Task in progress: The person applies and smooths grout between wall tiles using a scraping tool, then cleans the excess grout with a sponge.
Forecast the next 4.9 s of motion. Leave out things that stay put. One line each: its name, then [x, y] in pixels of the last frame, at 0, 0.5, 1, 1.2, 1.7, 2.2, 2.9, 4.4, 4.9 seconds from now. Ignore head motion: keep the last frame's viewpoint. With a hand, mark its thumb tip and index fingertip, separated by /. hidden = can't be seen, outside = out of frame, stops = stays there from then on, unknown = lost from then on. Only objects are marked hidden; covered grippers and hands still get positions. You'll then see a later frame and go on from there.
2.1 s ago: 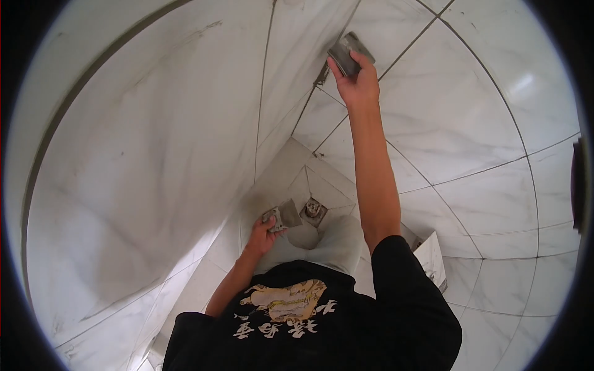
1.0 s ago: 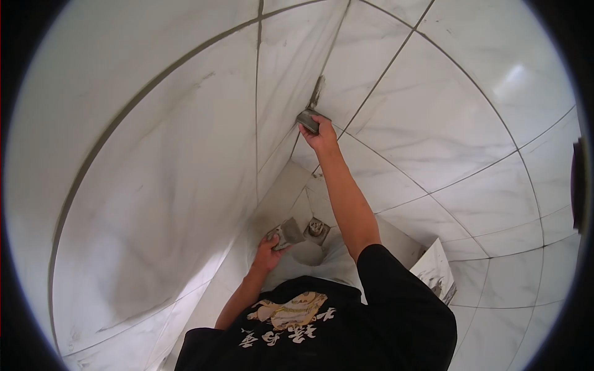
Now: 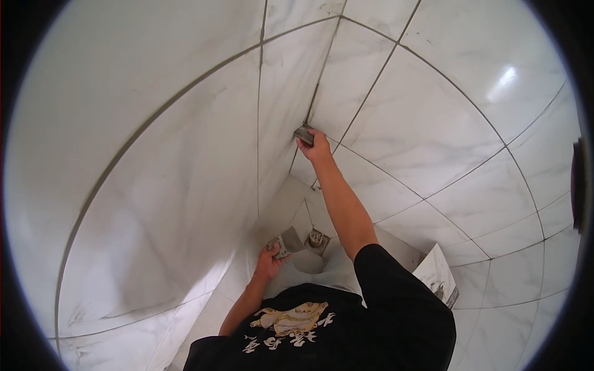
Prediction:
dark-handled grout scraper: [304, 135] [321, 87] [318, 132] [307, 142] [313, 121] [348, 68] [352, 206] [361, 171] [353, 40]
putty knife loaded with grout: [285, 244] [286, 245] [285, 243] [284, 244] [285, 244] [286, 245] [318, 212] [289, 198] [290, 248]
left hand: [277, 244]/[280, 237] [277, 245]/[280, 239] [277, 244]/[279, 237] [276, 243]/[278, 237] [277, 244]/[280, 237] [278, 245]/[282, 238] [305, 214]/[311, 203] [272, 199]/[277, 189] [278, 245]/[285, 241]
right hand: [309, 129]/[307, 129] [330, 81]/[327, 80] [323, 128]/[320, 126] [311, 136]/[309, 136] [319, 116]/[315, 115] [354, 66]/[348, 61] [370, 216]/[356, 198] [374, 169]/[349, 163] [332, 49]/[365, 37]

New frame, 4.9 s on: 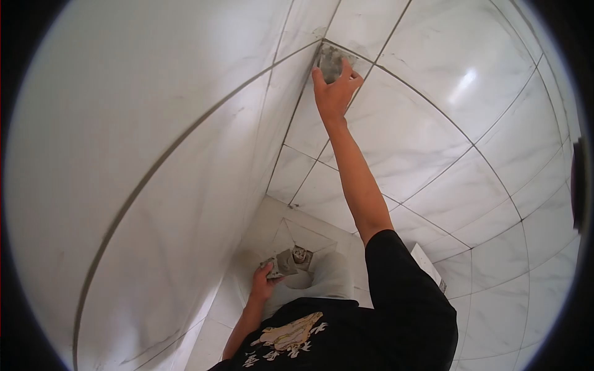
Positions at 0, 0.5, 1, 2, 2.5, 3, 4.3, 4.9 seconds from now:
dark-handled grout scraper: [335, 63] [331, 72] [336, 58] [327, 67] [330, 63] [318, 89] [321, 93] [330, 69]
right hand: [316, 71]/[345, 60] [313, 80]/[339, 65] [316, 67]/[343, 50] [319, 76]/[325, 61] [325, 64]/[327, 52] [314, 99]/[317, 83] [318, 93]/[318, 84] [333, 65]/[328, 60]

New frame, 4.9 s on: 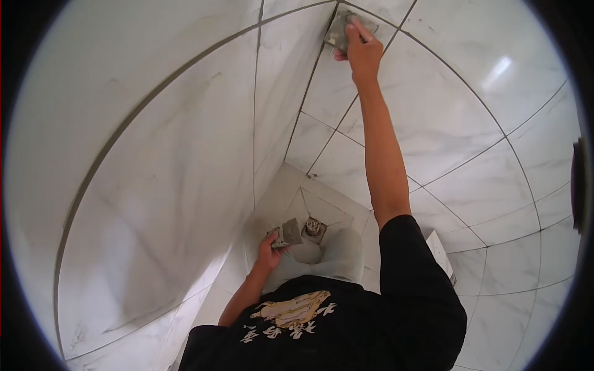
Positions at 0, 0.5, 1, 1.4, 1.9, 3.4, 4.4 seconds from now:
dark-handled grout scraper: [349, 32] [347, 23] [325, 83] [321, 123] [367, 218] [325, 73] [327, 66]
putty knife loaded with grout: [285, 234] [284, 233] [286, 236] [284, 232] [313, 217] [286, 238] [283, 238]
left hand: [274, 234]/[279, 230] [274, 233]/[280, 230] [276, 234]/[281, 230] [275, 232]/[280, 228] [300, 209]/[305, 204] [276, 234]/[282, 232] [272, 232]/[278, 231]
right hand: [352, 26]/[347, 22] [346, 20]/[347, 15] [323, 81]/[320, 77] [316, 123]/[314, 119] [369, 230]/[365, 224] [322, 75]/[321, 72] [322, 67]/[320, 65]

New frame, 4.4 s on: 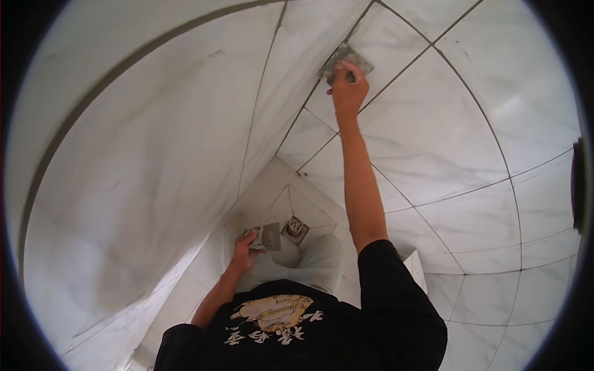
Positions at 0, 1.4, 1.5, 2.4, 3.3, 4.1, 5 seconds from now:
dark-handled grout scraper: [344, 66] [327, 99] [336, 95] [355, 81] [317, 105] [358, 175] [354, 41]
putty knife loaded with grout: [264, 237] [263, 236] [263, 237] [263, 236] [262, 235] [279, 212] [266, 229]
left hand: [253, 230]/[259, 229] [253, 231]/[260, 230] [254, 230]/[261, 228] [253, 231]/[259, 228] [251, 230]/[257, 228] [261, 210]/[271, 201] [252, 227]/[259, 224]
right hand: [339, 65]/[338, 63] [324, 100]/[323, 99] [330, 93]/[329, 91] [348, 86]/[347, 83] [314, 112]/[314, 111] [358, 178]/[358, 168] [358, 51]/[357, 49]

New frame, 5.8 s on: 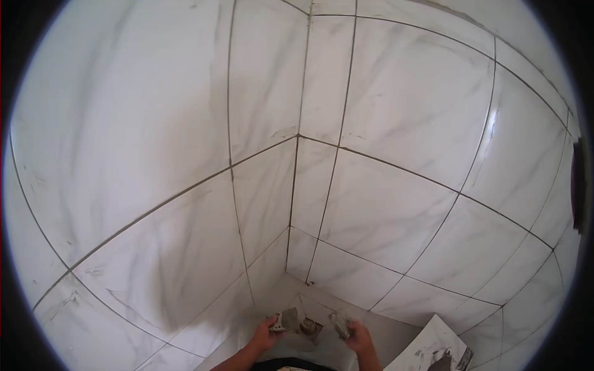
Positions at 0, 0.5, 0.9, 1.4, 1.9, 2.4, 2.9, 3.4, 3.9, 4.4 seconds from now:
dark-handled grout scraper: [342, 325] [360, 308] [346, 316] [355, 325] [344, 301] [328, 271] [343, 41] [329, 11] [314, 20] [310, 26]
putty knife loaded with grout: [286, 321] [307, 312] [316, 315] [315, 326] [302, 305] [294, 272] [285, 313] [277, 313] [277, 312] [282, 316]
left hand: [275, 317]/[279, 315] [295, 308]/[300, 307] [307, 310]/[314, 311] [306, 317]/[315, 319] [293, 298]/[298, 294] [286, 273]/[286, 265] [279, 313]/[281, 308] [274, 318]/[274, 310] [273, 316]/[273, 309] [271, 314]/[277, 312]
right hand: [350, 323]/[348, 317] [370, 310]/[364, 310] [345, 325]/[354, 315] [353, 334]/[361, 323] [344, 315]/[351, 289] [325, 290]/[325, 268] [352, 36]/[345, 39] [334, 19]/[336, 8] [328, 25]/[319, 17] [321, 32]/[316, 28]

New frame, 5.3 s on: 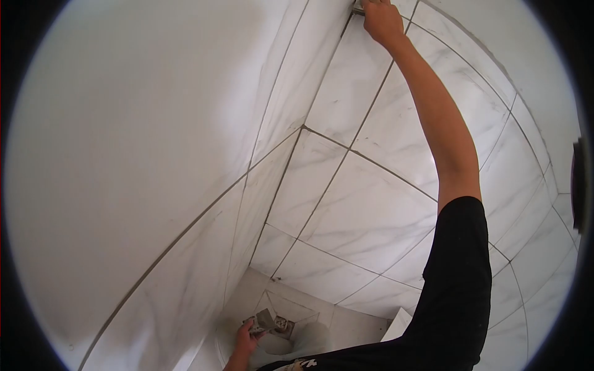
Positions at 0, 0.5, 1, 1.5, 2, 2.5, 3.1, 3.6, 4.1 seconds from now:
dark-handled grout scraper: [360, 6] [325, 149] [347, 270] [373, 158] [346, 45] [352, 34] [320, 120] [325, 102] [325, 86]
putty knife loaded with grout: [261, 322] [272, 304] [303, 283] [283, 278] [259, 330] stops
left hand: [250, 322]/[254, 320] [258, 305]/[262, 299] [289, 273]/[295, 270] [268, 275]/[272, 271] [248, 327]/[252, 326] stops
right hand: [371, 14]/[368, 9] [339, 157]/[327, 145] [368, 273]/[344, 268] [379, 170]/[372, 159] [359, 54]/[347, 39] [363, 41]/[355, 28] [315, 131]/[312, 114] [324, 113]/[319, 95] [332, 102]/[327, 83]

